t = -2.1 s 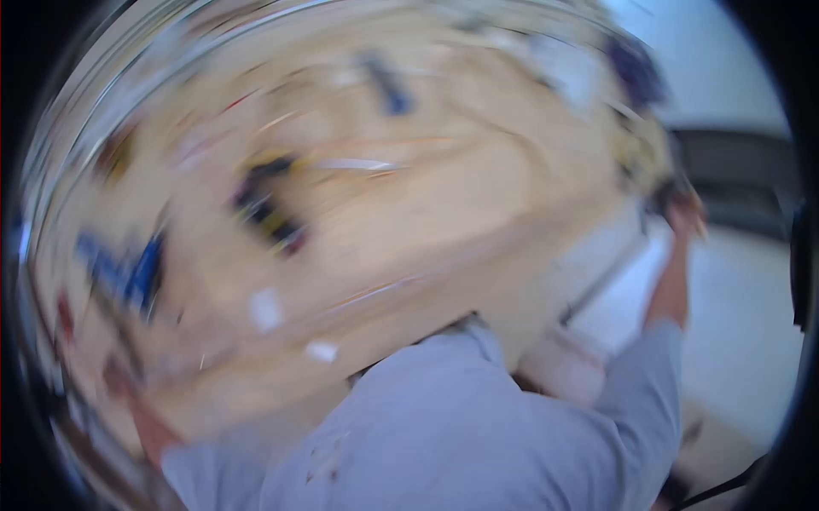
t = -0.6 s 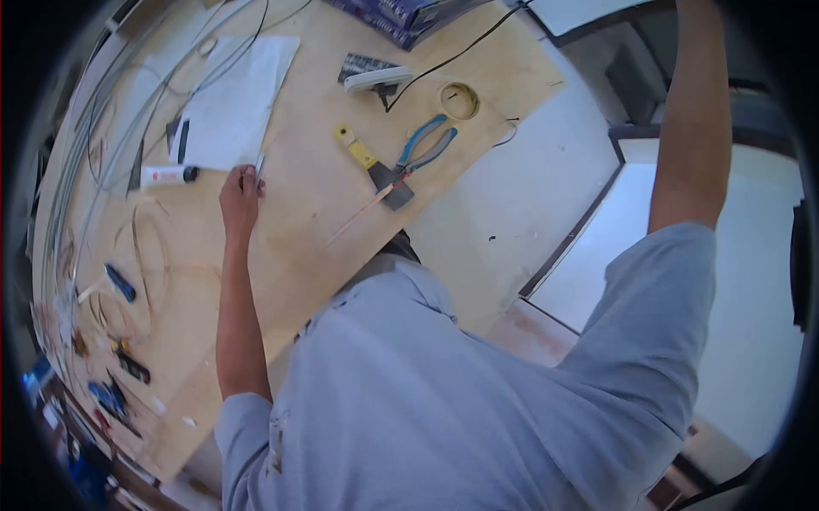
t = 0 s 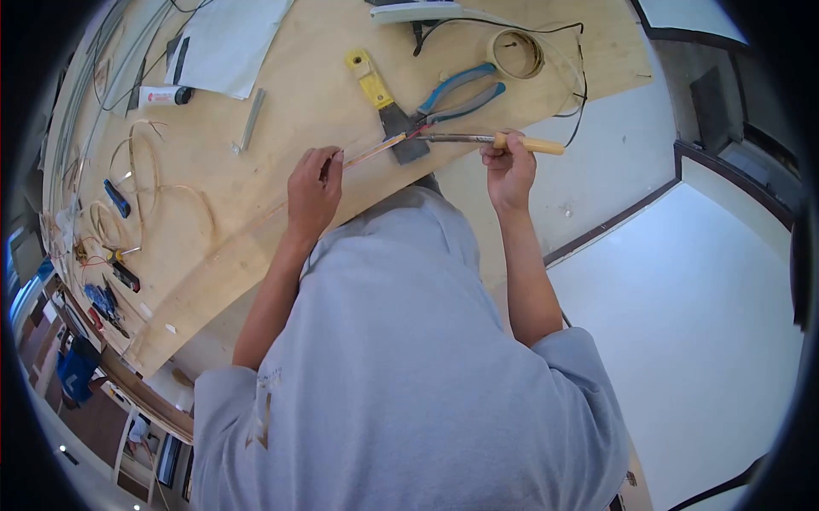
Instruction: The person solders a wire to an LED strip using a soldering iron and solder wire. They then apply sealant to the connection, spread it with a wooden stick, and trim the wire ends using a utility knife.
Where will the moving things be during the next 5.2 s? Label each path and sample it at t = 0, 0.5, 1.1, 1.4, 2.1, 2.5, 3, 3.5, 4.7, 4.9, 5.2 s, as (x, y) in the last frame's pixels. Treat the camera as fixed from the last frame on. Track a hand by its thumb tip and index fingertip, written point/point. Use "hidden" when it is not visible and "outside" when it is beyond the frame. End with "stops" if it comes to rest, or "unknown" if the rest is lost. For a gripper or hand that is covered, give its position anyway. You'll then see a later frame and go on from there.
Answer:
soldering iron with wooden handle: (496, 141) (493, 130) (512, 132) (505, 135) (458, 148) (470, 143) (474, 140) (483, 139) (464, 137) (470, 139) (478, 150)
long LED strip in channel: (250, 226) (250, 226) (258, 216) (258, 215) (243, 226) (244, 225) (246, 221) (247, 217) (211, 253) (220, 240) (240, 221)
looped solder wire: (329, 162) (313, 122) stops
left hand: (338, 157)/(338, 153) (358, 160)/(352, 139) (376, 151)/(371, 139) (376, 151)/(371, 138) (349, 164)/(344, 151) (347, 165)/(345, 147) (346, 164)/(344, 145) (349, 164)/(346, 144) (253, 216)/(244, 209) (274, 205)/(267, 198) (330, 186)/(318, 163)
right hand: (516, 132)/(504, 129) (504, 124)/(493, 124) (530, 127)/(516, 124) (521, 130)/(507, 128) (476, 139)/(462, 139) (488, 139)/(473, 137) (489, 136)/(478, 134) (498, 134)/(485, 133) (490, 125)/(478, 143) (497, 130)/(477, 132) (499, 144)/(483, 145)

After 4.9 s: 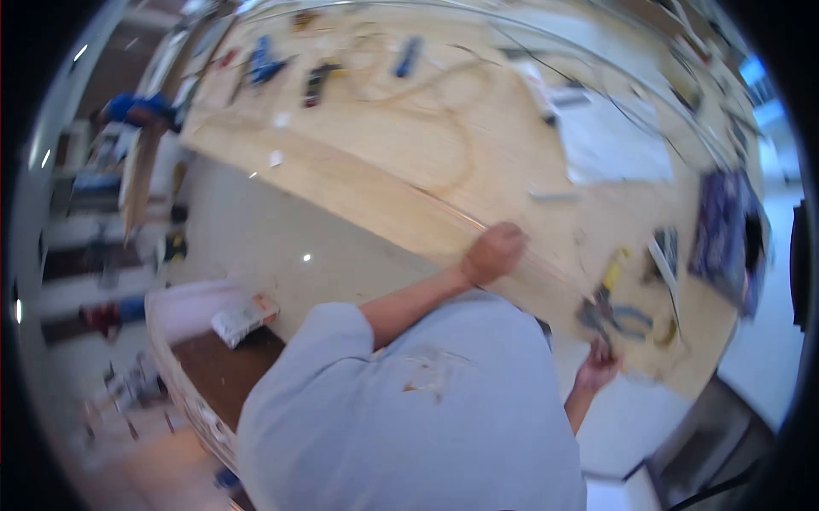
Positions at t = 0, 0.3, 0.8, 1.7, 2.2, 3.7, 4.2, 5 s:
soldering iron with wooden handle: (607, 345) (609, 355) (616, 350) (613, 353) (615, 350) (715, 442) (668, 437) (561, 291)
long LED strip in channel: (420, 192) (471, 216) (477, 224) (481, 232) (478, 231) (481, 232) (477, 231) (494, 239)
left hand: (519, 251)/(522, 242) (556, 289)/(569, 273) (568, 289)/(575, 281) (569, 296)/(573, 289) (568, 297)/(573, 291) (566, 296)/(572, 291) (569, 297)/(575, 289) (552, 296)/(555, 289)
right hand: (622, 355)/(613, 346) (619, 363)/(613, 355) (623, 357)/(618, 352) (621, 360)/(615, 353) (624, 355)/(616, 349) (710, 443)/(715, 440) (655, 432)/(666, 426) (544, 349)/(553, 325)

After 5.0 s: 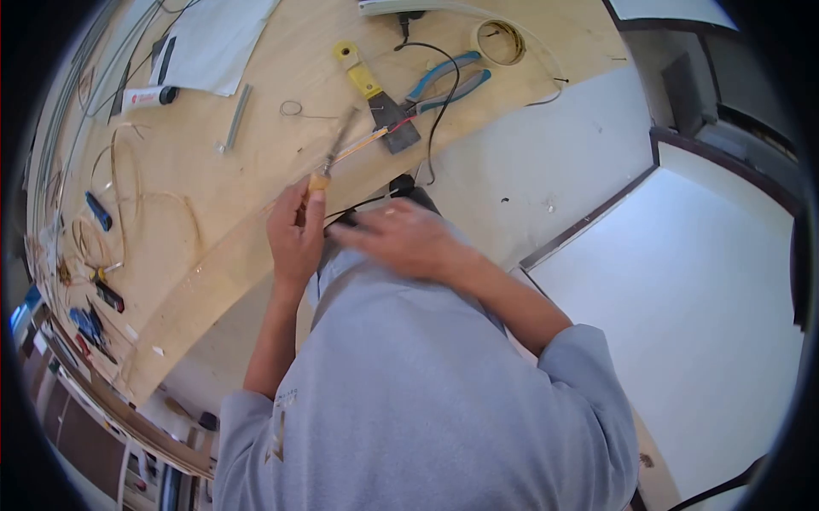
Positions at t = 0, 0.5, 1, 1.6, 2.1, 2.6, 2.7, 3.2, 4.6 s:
soldering iron with wooden handle: (321, 176) (350, 189) stops
left hand: (318, 195)/(317, 181) (351, 205)/(339, 192) (353, 210)/(339, 195) (354, 211)/(341, 200) (352, 211)/(340, 197) (351, 210)/(340, 196) stops
right hand: (376, 237)/(347, 216) (471, 108)/(472, 109) stops

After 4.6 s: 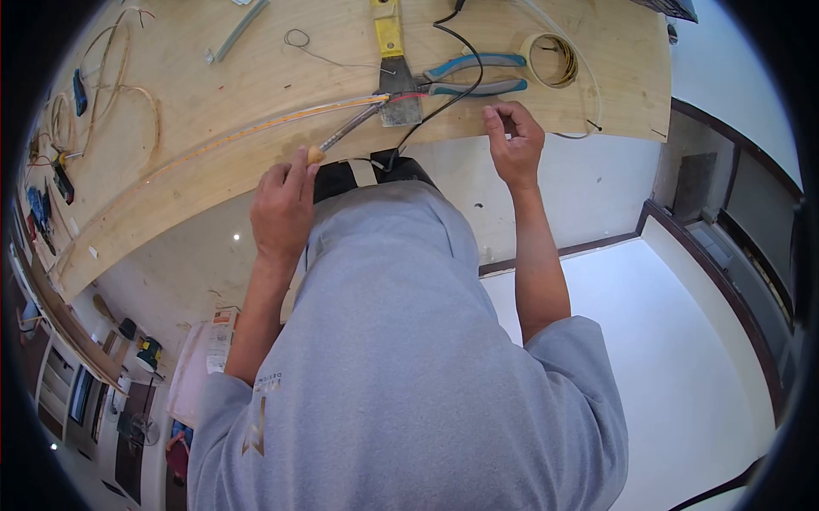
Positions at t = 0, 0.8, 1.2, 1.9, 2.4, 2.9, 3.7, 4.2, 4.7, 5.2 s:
soldering iron with wooden handle: (319, 152) (317, 158) (317, 157) (318, 154) (320, 153) (319, 153) (323, 155) (321, 153) (318, 166) (385, 152)
left hand: (313, 168)/(306, 147) (314, 174)/(306, 152) (314, 175)/(306, 153) (316, 172)/(306, 149) (316, 172)/(309, 150) (317, 172)/(308, 149) (319, 173)/(310, 153) (316, 170)/(308, 149) (312, 185)/(303, 163) (370, 177)/(363, 147)

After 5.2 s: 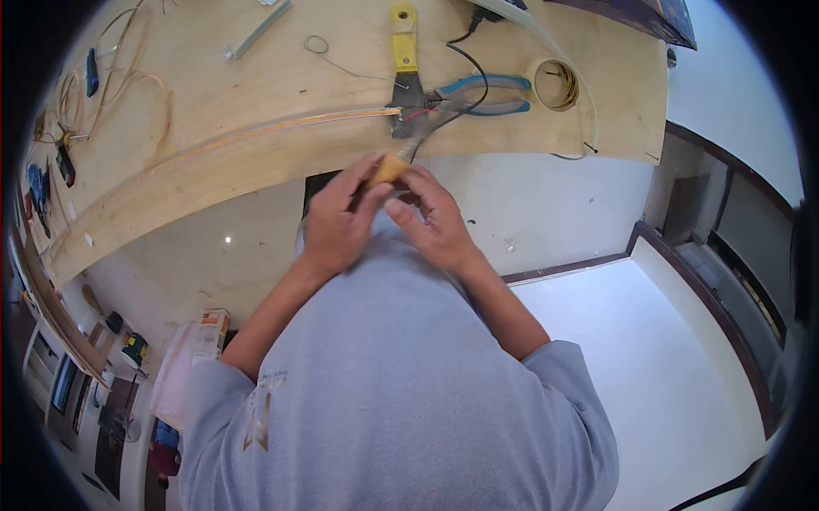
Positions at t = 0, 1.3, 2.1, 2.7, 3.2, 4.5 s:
soldering iron with wooden handle: (395, 164) (473, 134) (463, 118) (452, 109) (456, 166) (472, 134)
long LED strip in channel: (210, 139) (212, 143) (209, 146) (205, 150) stops
short red wire: (415, 114) (415, 114) (415, 114) (419, 112) (414, 169) (337, 76)
left hand: (379, 186)/(374, 157) (346, 123)/(346, 109) (345, 124)/(345, 109) (345, 124)/(346, 109) (399, 179)/(404, 175) (335, 88)/(328, 91)
right hand: (392, 199)/(389, 175) (461, 139)/(466, 117) (443, 126)/(445, 109) (435, 119)/(440, 110) (425, 175)/(430, 173) (477, 146)/(482, 127)

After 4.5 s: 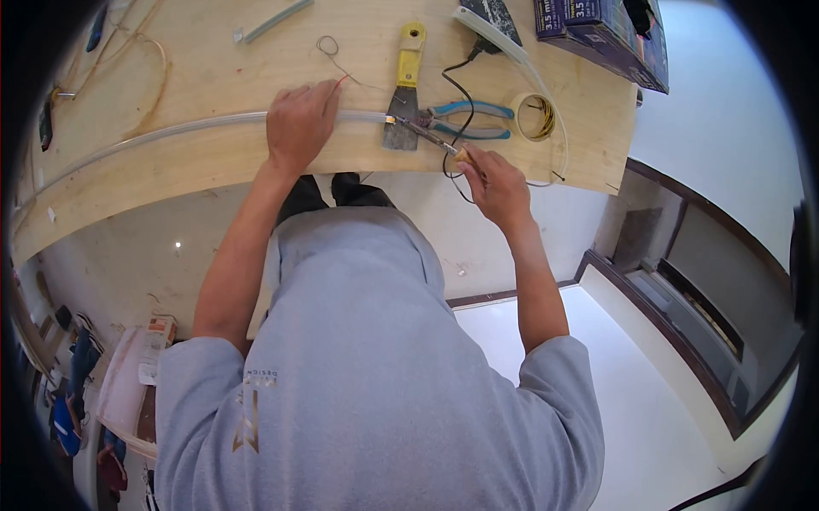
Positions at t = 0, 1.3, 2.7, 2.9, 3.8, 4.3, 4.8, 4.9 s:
soldering iron with wooden handle: (458, 153) (465, 150) (463, 150) (463, 149) (469, 146) (462, 157) (440, 139) (439, 139)
long LED strip in channel: (195, 124) (201, 124) hidden (203, 123) (202, 124) (210, 135) (199, 143) (199, 142)
short red wire: (342, 79) (344, 84) hidden (347, 85) (342, 90) (336, 101) stops
right hand: (462, 165)/(467, 148) (469, 163)/(473, 143) (470, 164)/(469, 144) (471, 161)/(469, 143) (450, 156)/(462, 144) (434, 162)/(433, 156) (414, 142)/(408, 140) (412, 142)/(407, 141)

